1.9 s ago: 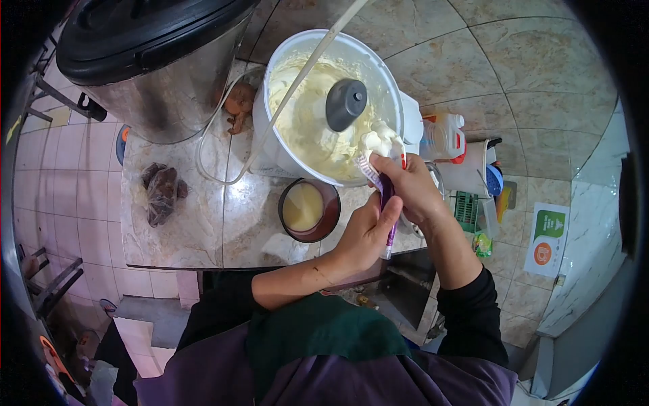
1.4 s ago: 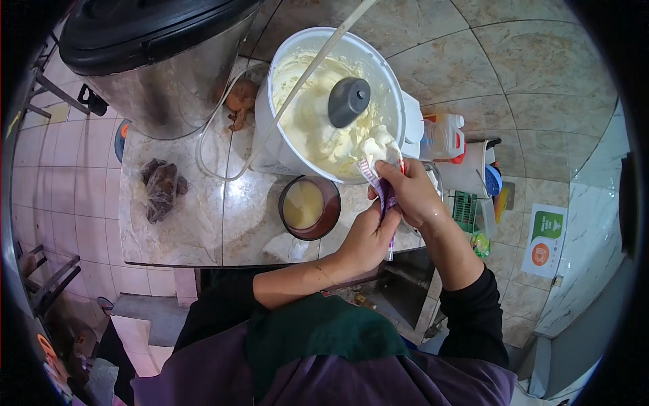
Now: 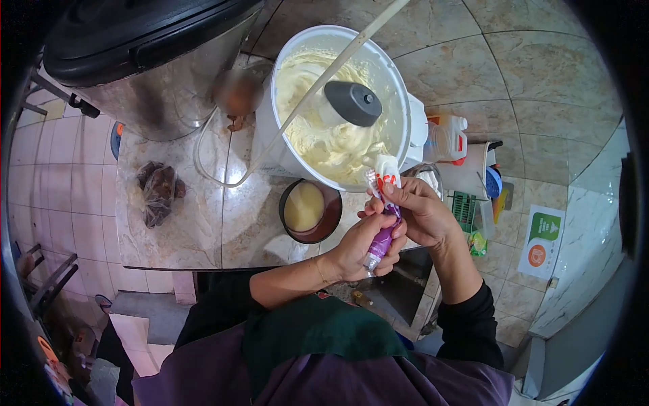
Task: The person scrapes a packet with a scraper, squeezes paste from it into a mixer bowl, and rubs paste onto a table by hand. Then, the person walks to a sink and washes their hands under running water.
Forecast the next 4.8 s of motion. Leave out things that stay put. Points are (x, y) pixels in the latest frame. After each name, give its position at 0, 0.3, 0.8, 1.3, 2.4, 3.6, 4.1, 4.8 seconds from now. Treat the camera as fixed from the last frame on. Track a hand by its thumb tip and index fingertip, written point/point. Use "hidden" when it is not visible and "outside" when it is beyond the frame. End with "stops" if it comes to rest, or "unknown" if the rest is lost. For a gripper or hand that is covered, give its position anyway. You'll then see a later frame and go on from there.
purple and white plastic packet: (384, 210) (385, 209) (390, 207) (386, 199) (389, 213) (386, 215) (387, 216) (315, 217)
left hand: (392, 215)/(392, 236) (393, 214)/(394, 234) (389, 210)/(396, 232) (387, 206)/(398, 225) (389, 220)/(396, 239) (386, 219)/(395, 240) (387, 220)/(396, 241) (320, 233)/(325, 247)
right hand: (389, 183)/(375, 197) (380, 185)/(376, 193) (381, 163)/(377, 178) (385, 174)/(367, 179) (385, 163)/(378, 186) (381, 169)/(376, 181) (384, 166)/(375, 167) (412, 171)/(407, 141)

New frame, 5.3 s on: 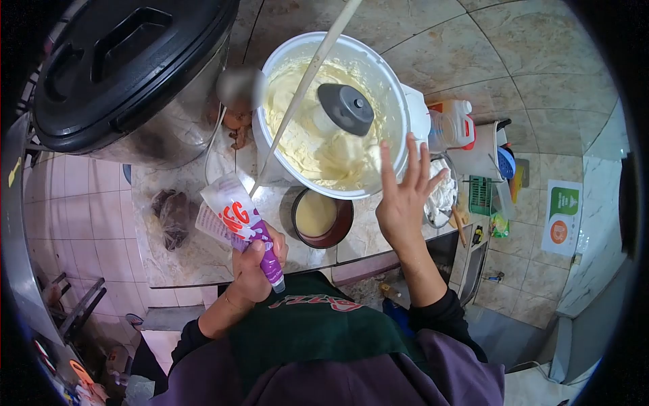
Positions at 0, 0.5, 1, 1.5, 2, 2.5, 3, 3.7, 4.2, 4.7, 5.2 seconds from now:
purple and white plastic packet: (243, 225) (248, 227) (280, 223) (251, 257) (223, 307) (212, 363) (121, 405) (44, 339) hidden hidden hidden
crumpled white tissue: (298, 258) (298, 258) (298, 258) (298, 258) (300, 249) (292, 264) (136, 291) (48, 219) (16, 195) (18, 199) (20, 216)
left hand: (260, 242)/(276, 249) (260, 238)/(274, 246) (305, 254)/(300, 232) (271, 269)/(258, 247) (241, 303)/(227, 295) (224, 356)/(216, 355) (124, 401)/(123, 400) (44, 331)/(45, 333) unknown
right hand: (396, 186)/(383, 147) (393, 201)/(393, 148) (402, 219)/(428, 166) (421, 233)/(453, 215) (330, 275)/(318, 263) (296, 287)/(284, 279) (115, 332)/(95, 318) (26, 242)/(19, 232) unknown

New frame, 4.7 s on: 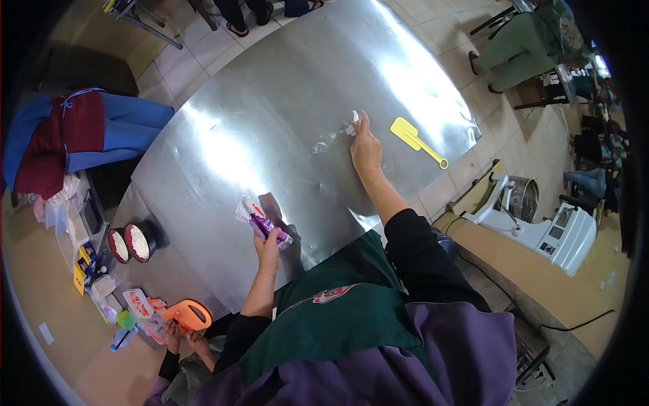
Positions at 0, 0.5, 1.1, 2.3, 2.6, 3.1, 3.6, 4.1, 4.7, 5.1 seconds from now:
crumpled white tissue: (351, 129) (325, 140) (328, 139) (304, 157) (319, 133) (310, 142) (320, 153) (337, 137) (328, 127) (314, 162)
right hand: (359, 134)/(363, 112) (339, 142)/(336, 125) (338, 137)/(346, 126) (310, 158)/(312, 156) (325, 132)/(330, 129) (312, 144)/(315, 141) (320, 147)/(326, 137) (329, 144)/(340, 126) (331, 128)/(336, 117) (317, 164)/(319, 157)

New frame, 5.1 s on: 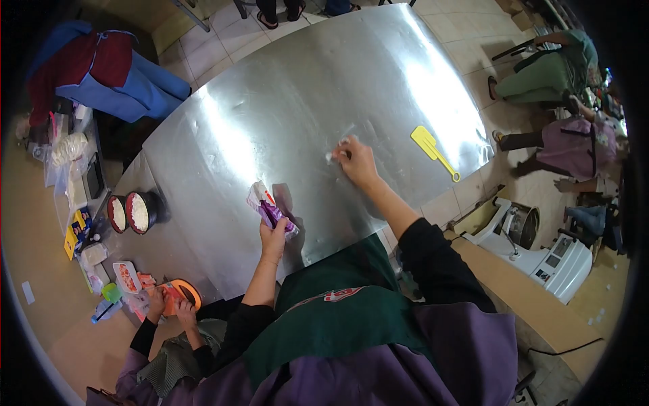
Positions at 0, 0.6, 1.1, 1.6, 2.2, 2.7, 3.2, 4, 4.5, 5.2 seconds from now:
purple and white plastic packet: (269, 209) (284, 205) (513, 185) (561, 167) (593, 181) (601, 185) (601, 212) (599, 261) (587, 289) (572, 318)
crumpled white tissue: (333, 156) (395, 188) (536, 209) (571, 181) (595, 186) (603, 189) (602, 216) (599, 264) (586, 294) (571, 322)
left hand: (285, 218)/(281, 212) (300, 219)/(293, 209) (515, 207)/(512, 196) (562, 180)/(559, 169) (590, 186)/(589, 182) (598, 187)/(597, 186) (600, 207)/(599, 213) (600, 239)/(597, 245) (591, 272)/(586, 278) (586, 296)/(582, 300)
right hand: (337, 157)/(340, 150) (398, 189)/(403, 177) (538, 211)/(539, 209) (573, 184)/(572, 184) (595, 185)/(595, 189) (603, 188)/(601, 194) (602, 212)/(600, 217) (600, 264)/(598, 267) (587, 293)/(585, 295) (572, 321)/(570, 323)

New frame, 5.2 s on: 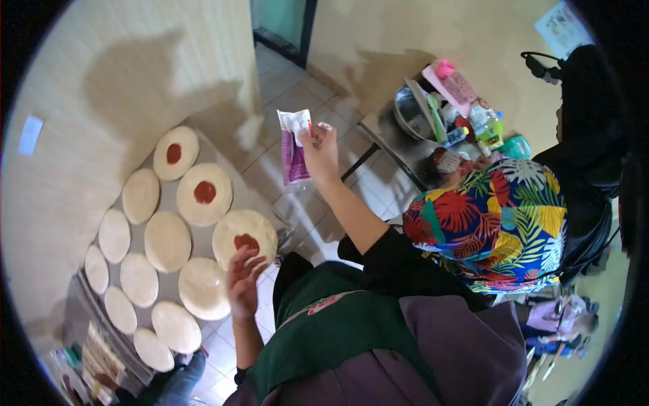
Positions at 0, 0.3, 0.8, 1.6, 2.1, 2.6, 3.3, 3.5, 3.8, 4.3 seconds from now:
purple and white plastic packet: (295, 149) (302, 99) (279, 54) (323, 21) (317, 9) outside outside outside outside outside
crumpled white tissue: (301, 129) (306, 85) (280, 44) (326, 15) (318, 5) outside outside outside hidden hidden
left hand: (248, 281)/(244, 247) (156, 265)/(148, 239) (140, 207)/(130, 200) (281, 43)/(280, 42) (283, 16)/(283, 14) (250, 3)/(248, 4) outside outside outside outside
right hand: (303, 130)/(316, 124) (307, 84)/(322, 83) (282, 40)/(292, 37) (329, 13)/(332, 16) (320, 3)/(325, 5) outside outside outside outside outside

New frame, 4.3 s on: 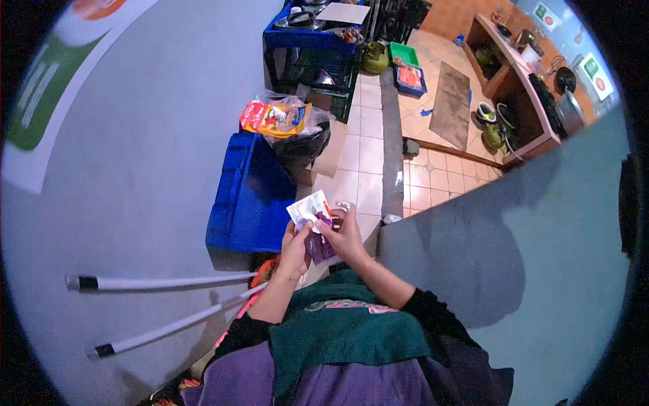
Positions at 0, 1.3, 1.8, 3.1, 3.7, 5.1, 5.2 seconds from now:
left hand: (310, 224)/(307, 214) (272, 98)/(263, 97) (397, 72)/(394, 67) (437, 50)/(436, 50) (465, 28)/(464, 27) (519, 27)/(520, 26) (519, 27)/(521, 27)
right hand: (318, 224)/(336, 206) (476, 118)/(487, 123) (475, 72)/(483, 77) (499, 45)/(502, 45) (503, 48)/(507, 49) (509, 35)/(510, 37) (510, 37)/(511, 39)

